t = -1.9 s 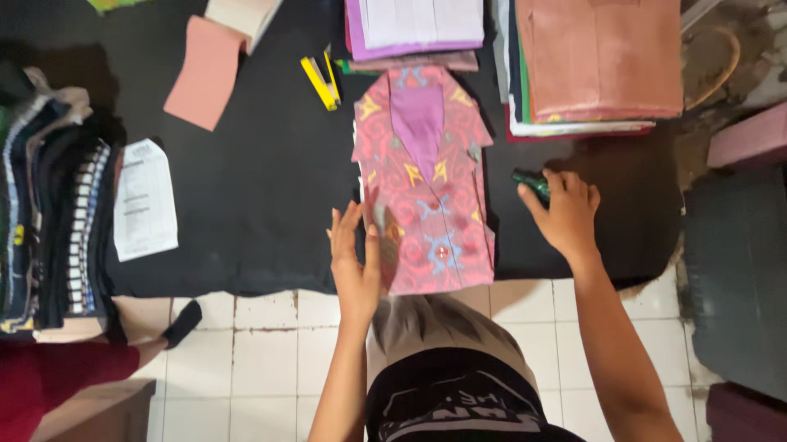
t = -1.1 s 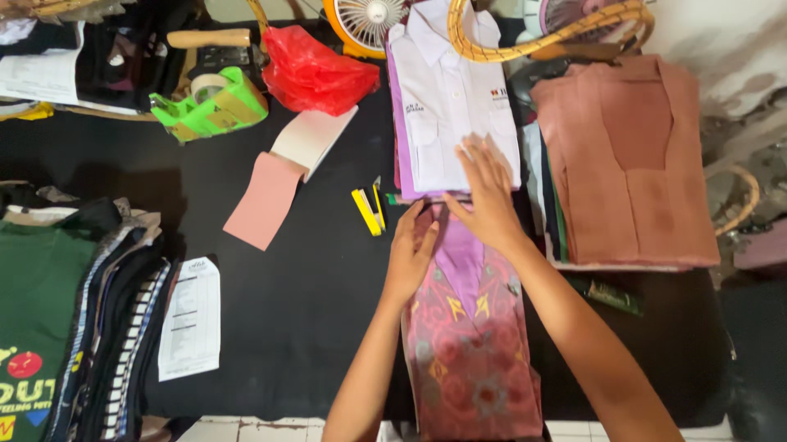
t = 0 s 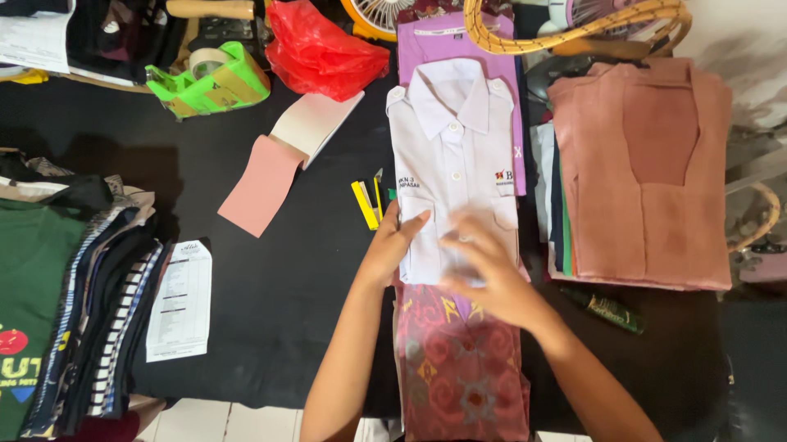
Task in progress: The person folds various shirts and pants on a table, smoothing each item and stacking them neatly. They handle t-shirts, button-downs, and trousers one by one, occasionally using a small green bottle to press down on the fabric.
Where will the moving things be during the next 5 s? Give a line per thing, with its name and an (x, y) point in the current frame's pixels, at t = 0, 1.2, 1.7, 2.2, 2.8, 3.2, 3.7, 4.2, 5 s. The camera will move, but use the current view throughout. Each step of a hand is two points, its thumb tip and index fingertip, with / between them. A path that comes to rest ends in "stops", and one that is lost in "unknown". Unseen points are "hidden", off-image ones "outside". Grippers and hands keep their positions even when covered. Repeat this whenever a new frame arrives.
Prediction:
white button-down shirt: (455, 172) (472, 266) (463, 295) (454, 291) (455, 289) (452, 300) stops
small green bottle: (605, 308) (605, 308) (605, 308) (605, 308) (605, 308) (605, 308) (570, 309) (527, 329) (486, 231)
left hand: (425, 217)/(421, 199) (426, 305)/(413, 281) (424, 339)/(408, 320) (419, 343)/(385, 322) (412, 333)/(399, 313) (464, 326)/(440, 289) (495, 333)/(476, 296) (476, 345)/(454, 308) (474, 336)/(453, 298)
right hand: (448, 286)/(448, 245) (533, 322)/(532, 287) (514, 344)/(521, 317) (509, 343)/(522, 322) (507, 349)/(516, 321) (558, 317)/(571, 301) (559, 304)/(581, 290) (547, 261)/(518, 260) (465, 211)/(484, 227)

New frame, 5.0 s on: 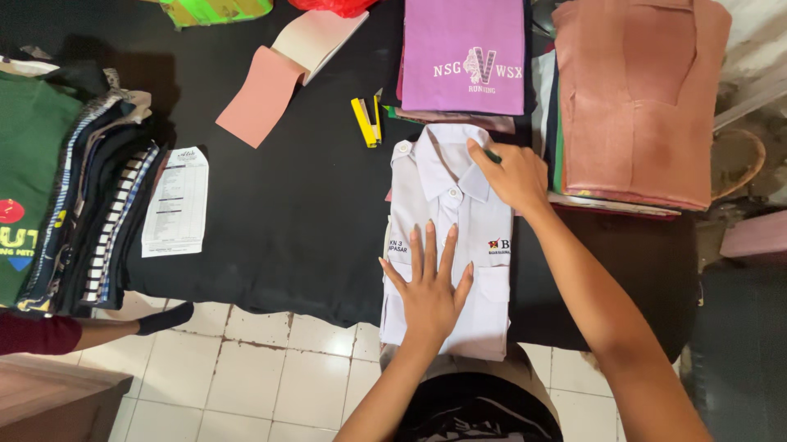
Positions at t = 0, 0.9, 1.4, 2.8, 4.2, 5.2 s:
purple printed t-shirt: (464, 52) (464, 52) (464, 52) (464, 52) (464, 52) (468, 9)
small green bottle: (492, 156) (463, 213) (464, 269) (482, 304) hidden hidden
left hand: (469, 267)/(452, 229) (395, 281)/(356, 249) (364, 294)/(325, 262) (367, 300)/(359, 271) (388, 287)/(385, 260) (388, 121)/(403, 126)
right hand: (470, 145)/(486, 166) (442, 206)/(457, 203) (444, 259)/(470, 268) (462, 284)/(483, 293) (532, 192)/(544, 204) (471, 100)/(470, 78)

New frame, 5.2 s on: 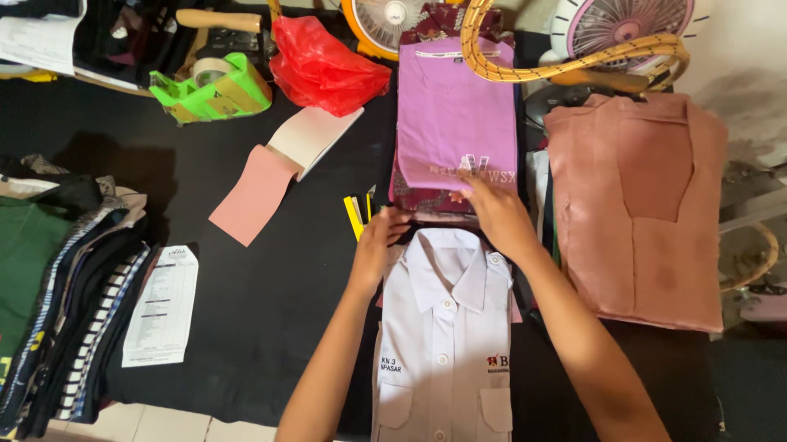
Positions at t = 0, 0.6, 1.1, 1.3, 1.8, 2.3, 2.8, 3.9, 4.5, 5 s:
purple printed t-shirt: (457, 117) (453, 211) (472, 247) (480, 310) (473, 355) (464, 361) (463, 388) stops
small green bottle: hidden hidden (574, 368) (574, 368) (574, 368) (574, 368) (574, 368) (574, 368) outside (554, 351)
left hand: (383, 211)/(400, 210) (421, 214)/(431, 208) (437, 223)/(449, 217) (423, 271)/(432, 252) (422, 368)/(406, 345) (415, 386)/(394, 372) (466, 344)/(440, 303) (467, 350)/(441, 311) (494, 386)/(473, 343) (494, 399)/(463, 356)
right hand: (466, 193)/(464, 172) (474, 299)/(462, 271) (536, 250)/(533, 226) (552, 297)/(547, 259) (533, 387)/(543, 356) (524, 392)/(538, 364) (465, 341)/(473, 301) (545, 328)/(561, 311) (602, 421)/(577, 380) (559, 314)/(534, 336)

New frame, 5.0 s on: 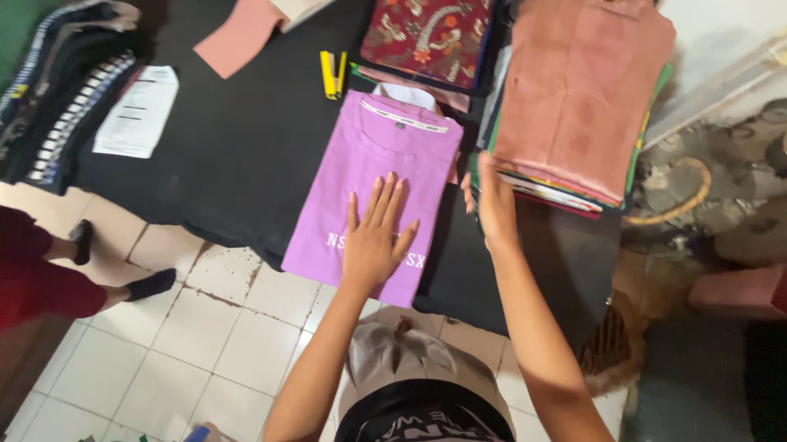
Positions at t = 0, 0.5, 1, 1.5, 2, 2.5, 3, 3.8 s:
small green bottle: (475, 176) (449, 128) (430, 161) (472, 184) (418, 237) (466, 240) (493, 229) (533, 212)
left hand: (416, 225)/(396, 182) (351, 216)/(309, 183) (315, 216)/(299, 187) (319, 213)/(317, 181) (319, 212)/(317, 179) (320, 212)/(320, 179) (339, 196)/(340, 163) (357, 149)/(349, 112)
right hand: (489, 155)/(466, 184) (432, 110)/(438, 137) (411, 153)/(429, 168) (460, 167)/(472, 200) (401, 231)/(423, 249) (453, 225)/(469, 257) (488, 192)/(519, 184) (431, 183)/(461, 141)

